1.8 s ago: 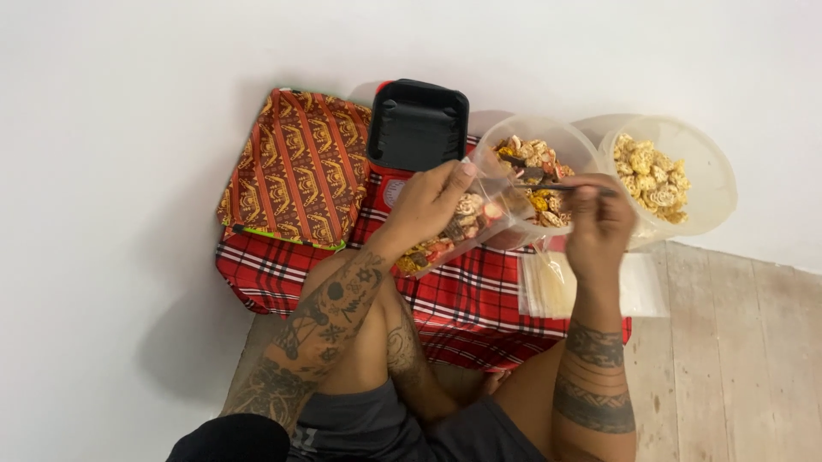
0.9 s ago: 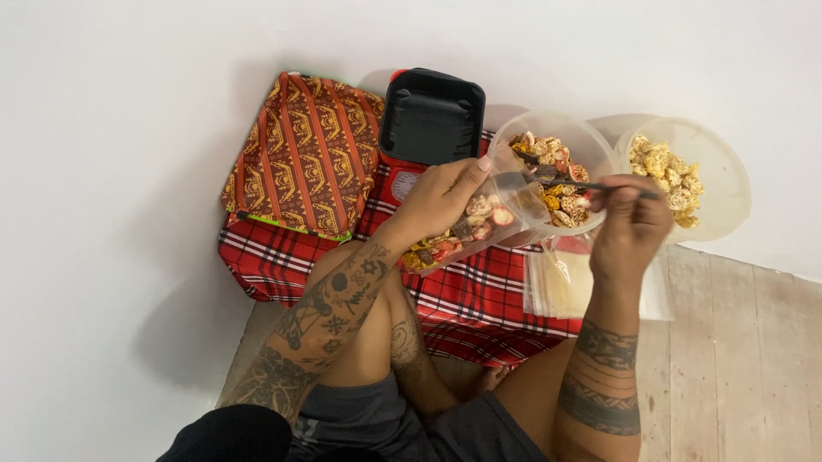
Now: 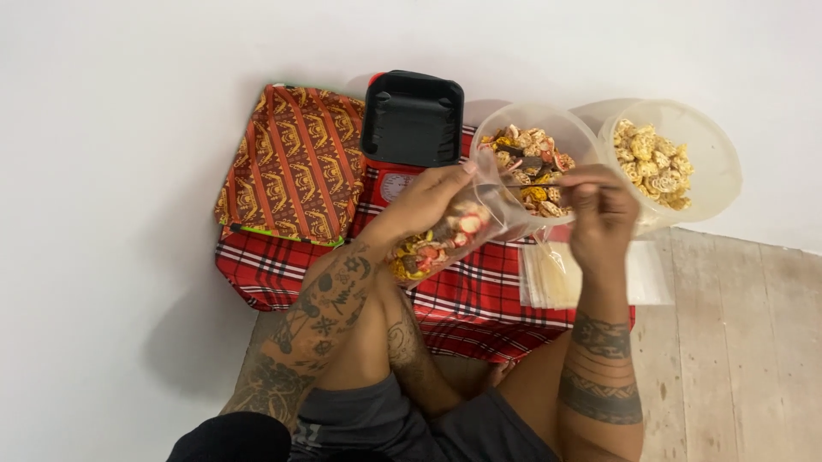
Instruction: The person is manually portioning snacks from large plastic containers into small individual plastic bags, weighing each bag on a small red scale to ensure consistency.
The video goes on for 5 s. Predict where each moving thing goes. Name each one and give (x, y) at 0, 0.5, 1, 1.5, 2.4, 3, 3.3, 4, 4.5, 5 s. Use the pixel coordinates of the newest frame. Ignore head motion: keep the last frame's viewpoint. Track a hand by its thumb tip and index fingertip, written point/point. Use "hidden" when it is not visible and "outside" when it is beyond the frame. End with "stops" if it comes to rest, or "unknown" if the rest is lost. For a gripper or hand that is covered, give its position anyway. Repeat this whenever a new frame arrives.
metal spoon: (539, 185) (532, 188) (539, 182) (547, 183) (533, 190) (546, 188) (530, 191) (539, 189) (526, 184) (516, 200)
left hand: (472, 176)/(486, 191) (466, 167)/(475, 197) (475, 175)/(470, 187) (470, 171)/(472, 193) (467, 172)/(475, 188) (475, 170)/(496, 198) (468, 167)/(482, 195) (462, 162)/(466, 196) (464, 163)/(457, 193) (457, 155)/(458, 187)
right hand: (586, 187)/(562, 183) (570, 182)/(548, 184) (585, 179)/(562, 179) (601, 185)/(575, 182) (584, 190)/(559, 188) (605, 194)/(577, 186) (569, 191)/(546, 188) (576, 185)/(554, 195) (568, 185)/(546, 184) (473, 209)/(507, 160)

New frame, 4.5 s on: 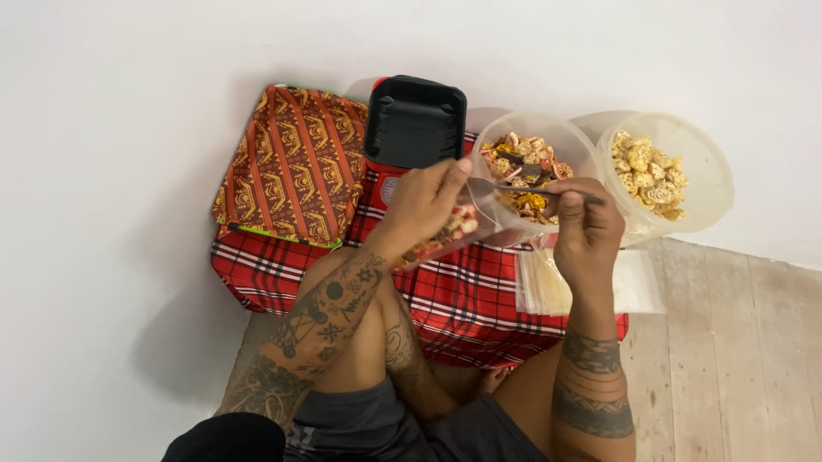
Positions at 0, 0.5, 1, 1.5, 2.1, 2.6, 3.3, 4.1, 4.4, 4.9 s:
clear plastic bag of mixed snacks: (455, 225) (459, 220) (469, 225) (483, 205) (491, 196) (493, 195) (491, 193) (491, 189) (494, 191) (466, 176)
metal spoon: (529, 190) (518, 205) (531, 188) (548, 182) (532, 188) (539, 194) (583, 180) (571, 188) (527, 199) (618, 156)
left hand: (469, 168)/(460, 196) (462, 159)/(461, 191) (492, 207)/(486, 182) (486, 245)/(493, 199) (492, 231)/(490, 173) (490, 229)/(489, 174) (483, 225)/(485, 173) (484, 223)/(482, 176) (490, 224)/(484, 176) (490, 209)/(479, 164)
right hand: (570, 192)/(549, 191) (476, 213)/(510, 166) (507, 208)/(514, 198) (565, 180)/(569, 154) (548, 194)/(550, 192) (573, 202)/(563, 197) (648, 191)/(636, 193) (600, 193)/(590, 190) (547, 203)/(537, 206) (711, 185)/(677, 189)

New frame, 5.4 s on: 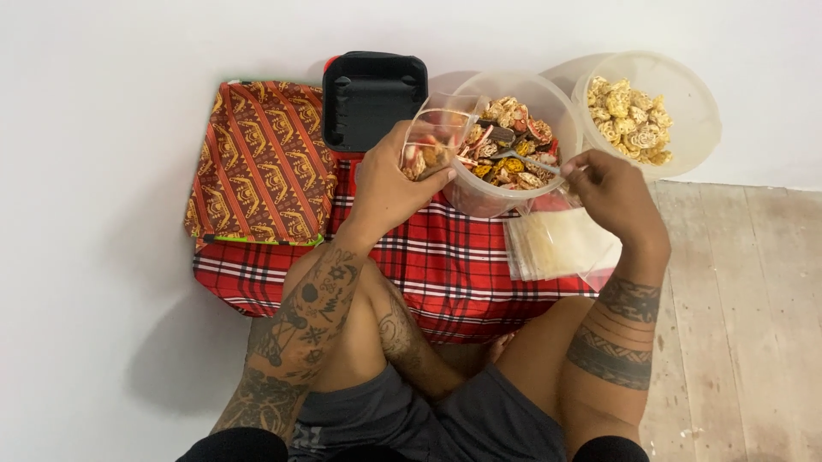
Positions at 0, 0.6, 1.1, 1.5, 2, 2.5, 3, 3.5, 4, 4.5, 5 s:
clear plastic bag of mixed snacks: (434, 146) (447, 147) (444, 137) (484, 59) (387, 49) (378, 80) stops
left hand: (452, 176)/(436, 131) (463, 180)/(440, 131) (448, 168)/(411, 98) (421, 149)/(365, 80) (393, 106)/(360, 61) (401, 123)/(396, 115) (443, 256)/(450, 222) (434, 248)/(431, 210) (429, 282)/(423, 250) (414, 262)/(416, 252) (365, 317)/(362, 300)
right hand: (568, 176)/(566, 172) (468, 212)/(482, 133) (392, 206)/(444, 141) (405, 128)/(470, 57) (354, 100)/(410, 30) (409, 139)/(412, 98) (481, 276)/(483, 263) (469, 259)/(469, 241) (472, 255)/(466, 235) (489, 225)/(482, 237) (489, 237)/(485, 228)

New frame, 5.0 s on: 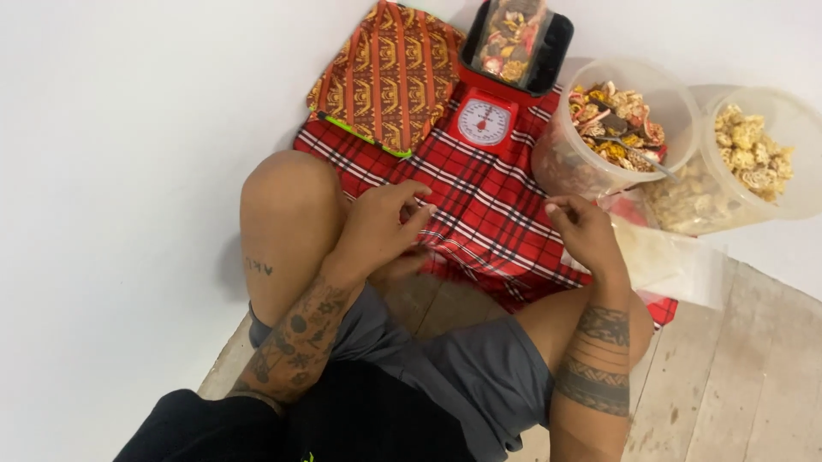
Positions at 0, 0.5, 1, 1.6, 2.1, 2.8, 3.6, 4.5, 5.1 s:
clear plastic bag of mixed snacks: (511, 36) (511, 36) (511, 36) (511, 36) (516, 21) outside (494, 71) (513, 113) (506, 159)
metal spoon: (633, 153) (633, 153) (633, 153) (633, 153) (633, 153) (633, 153) (632, 147) (640, 122) (631, 107)
left hand: (428, 212)/(431, 197) (413, 205)/(416, 187) (406, 202)/(414, 187) (450, 204)/(454, 167) (509, 32)/outside (537, 20)/outside (503, 100)/(501, 49) (520, 123)/(518, 104) (520, 163)/(516, 155)
right hand: (551, 213)/(550, 206) (554, 225)/(552, 217) (532, 241)/(529, 223) (522, 168)/(515, 147) (524, 32)/(551, 13) (537, 25)/outside (656, 183)/(660, 166) (691, 108)/(672, 115) (685, 90)/(665, 93)

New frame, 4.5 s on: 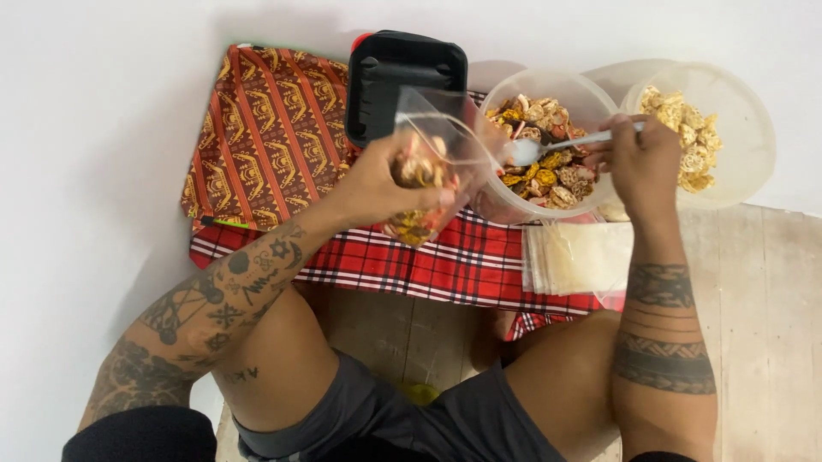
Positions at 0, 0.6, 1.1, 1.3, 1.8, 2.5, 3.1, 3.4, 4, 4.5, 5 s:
clear plastic bag of mixed snacks: (434, 164) (440, 208) (439, 184) (429, 208) (415, 200) (415, 198) (416, 198) (414, 196) (411, 192) (417, 203) (416, 213)
metal spoon: (572, 141) (560, 148) (543, 158) (515, 171) (506, 158) (531, 143) (607, 93) (556, 145) (547, 146) (575, 131) (592, 120)
left hand: (444, 197)/(436, 166) (456, 231)/(450, 215) (461, 200)/(459, 177) (440, 175)/(446, 188) (421, 134)/(423, 203) (423, 136)/(425, 194) (423, 133)/(409, 186) (415, 127)/(418, 191) (414, 120)/(418, 188) (427, 139)/(425, 204) (430, 149)/(414, 205)
right hand: (621, 119)/(603, 127) (614, 120)/(593, 127) (581, 158)/(572, 154) (564, 165)/(547, 161) (562, 154)/(542, 148) (579, 141)/(575, 136) (704, 84)/(682, 80) (556, 126)/(547, 138) (578, 128)/(565, 137) (628, 107)/(608, 116) (656, 96)/(636, 100)

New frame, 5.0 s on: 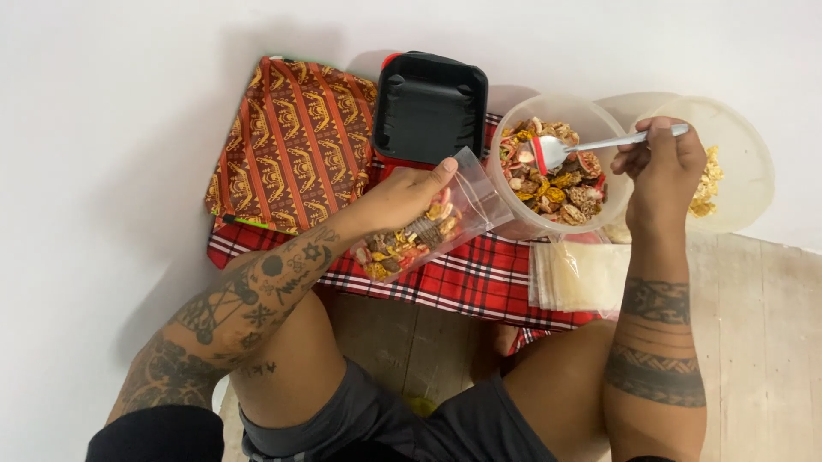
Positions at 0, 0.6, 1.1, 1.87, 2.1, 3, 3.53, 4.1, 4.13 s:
clear plastic bag of mixed snacks: (430, 222) (431, 227) (441, 214) (443, 220) (439, 221) (440, 220) (445, 224) (451, 223) (454, 221)
metal spoon: (601, 142) (513, 167) (482, 190) (489, 187) (469, 206) (467, 210) (478, 205) (482, 201) (486, 198)
left hand: (448, 161)/(429, 214) (447, 211)/(444, 222) (443, 251)/(448, 212) (452, 252)/(460, 203) (450, 243)/(450, 204) (444, 240)/(444, 203) (436, 250)/(437, 209) stops
right hand: (662, 124)/(643, 126) (552, 147)/(536, 149) (506, 188)/(493, 185) (516, 193)/(505, 187) (488, 206)/(476, 204) (489, 211)/(472, 208) (509, 207)/(490, 202) stops

